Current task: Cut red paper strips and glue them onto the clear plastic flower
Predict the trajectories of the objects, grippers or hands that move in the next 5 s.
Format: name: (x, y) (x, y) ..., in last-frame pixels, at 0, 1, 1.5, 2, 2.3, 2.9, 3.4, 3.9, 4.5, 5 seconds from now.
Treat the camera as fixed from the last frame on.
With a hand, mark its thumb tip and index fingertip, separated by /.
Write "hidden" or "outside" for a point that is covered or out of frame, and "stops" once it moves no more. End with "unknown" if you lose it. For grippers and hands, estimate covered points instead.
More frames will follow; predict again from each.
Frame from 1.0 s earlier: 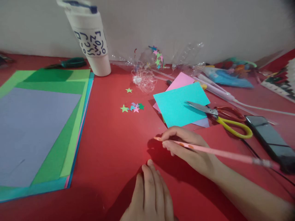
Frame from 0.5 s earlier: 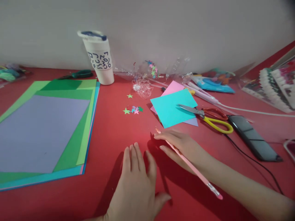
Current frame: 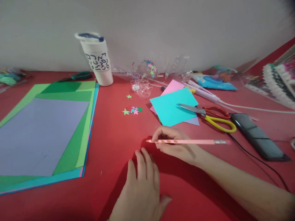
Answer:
pink pencil: (188, 142) (191, 140) (190, 139) (189, 139) (190, 137) (189, 137) (189, 138) (190, 138) (197, 143) (196, 144)

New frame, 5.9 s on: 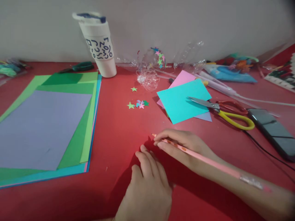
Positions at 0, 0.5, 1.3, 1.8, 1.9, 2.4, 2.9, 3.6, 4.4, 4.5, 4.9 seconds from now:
pink pencil: (208, 161) (195, 141) (196, 142) (197, 143) (197, 143) (197, 142) (197, 142) (197, 143) (199, 132) (201, 137) (215, 132)
left hand: (167, 175)/(154, 155) (168, 175)/(156, 156) (169, 175)/(155, 156) (169, 176)/(155, 155) (169, 176)/(155, 155) (168, 175)/(154, 155) (167, 174)/(155, 156) (167, 174)/(155, 155) (164, 178)/(159, 156) (163, 179)/(161, 156) (169, 175)/(162, 149)
right hand: (160, 140)/(157, 146) (154, 138)/(158, 143) (154, 138)/(158, 144) (154, 140)/(158, 145) (154, 140)/(158, 144) (155, 140)/(158, 145) (154, 139)/(158, 143) (155, 141)/(159, 145) (157, 125)/(161, 136) (159, 127)/(161, 137) (168, 130)/(171, 132)

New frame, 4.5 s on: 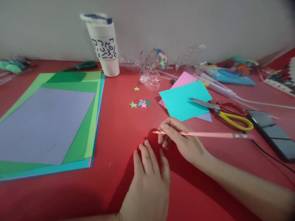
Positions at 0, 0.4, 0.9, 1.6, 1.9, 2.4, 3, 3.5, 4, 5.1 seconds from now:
pink pencil: (202, 134) (216, 130) (218, 132) (218, 133) (217, 129) stops
red paper sheet: (147, 173) (147, 174) (149, 169) stops
left hand: (164, 176)/(163, 153) (170, 172)/(163, 147) (172, 177)/(168, 151) (177, 182)/(169, 151) stops
right hand: (162, 126)/(163, 135) (170, 128)/(173, 130) (175, 130)/(177, 134) (173, 127)/(175, 132) stops

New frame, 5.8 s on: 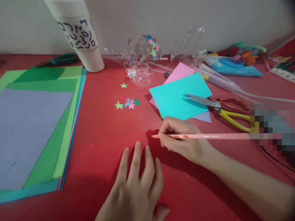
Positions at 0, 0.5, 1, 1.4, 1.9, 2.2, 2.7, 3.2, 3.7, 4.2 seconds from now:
pink pencil: (216, 136) (216, 137) (216, 136) (217, 136) (217, 141) (217, 139) (217, 139) (218, 146) (218, 141) (216, 141)
right hand: (162, 134)/(165, 141) (161, 134)/(166, 140) (162, 136)/(166, 141) (163, 137)/(168, 142) (161, 136)/(165, 143) (163, 138)/(167, 144) (164, 138)/(167, 144) (163, 141)/(167, 149) stops

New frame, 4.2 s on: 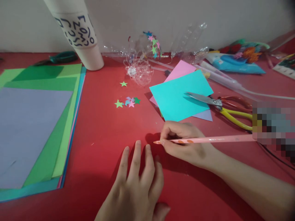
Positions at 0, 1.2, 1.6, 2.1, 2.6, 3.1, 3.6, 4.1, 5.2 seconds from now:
pink pencil: (218, 139) (227, 145) (224, 144) stops

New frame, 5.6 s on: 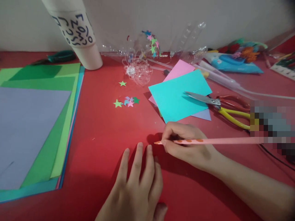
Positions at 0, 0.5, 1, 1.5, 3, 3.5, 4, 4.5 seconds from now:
pink pencil: (221, 141) (219, 122) (226, 145) (230, 137) (225, 131) (204, 151) (157, 116) (158, 127)
left hand: (164, 197)/(158, 161) (165, 197)/(159, 160) (164, 199)/(158, 160) (166, 203)/(162, 162) (174, 215)/(163, 164) (174, 217)/(164, 163) (136, 165)/(136, 132) (139, 167)/(137, 138)
right hand: (167, 141)/(170, 147) (170, 118)/(171, 129) (165, 136)/(167, 141) (169, 134)/(169, 136) (171, 138)/(175, 143) (167, 121)/(162, 122) (162, 126)/(172, 133) (220, 108)/(225, 101)

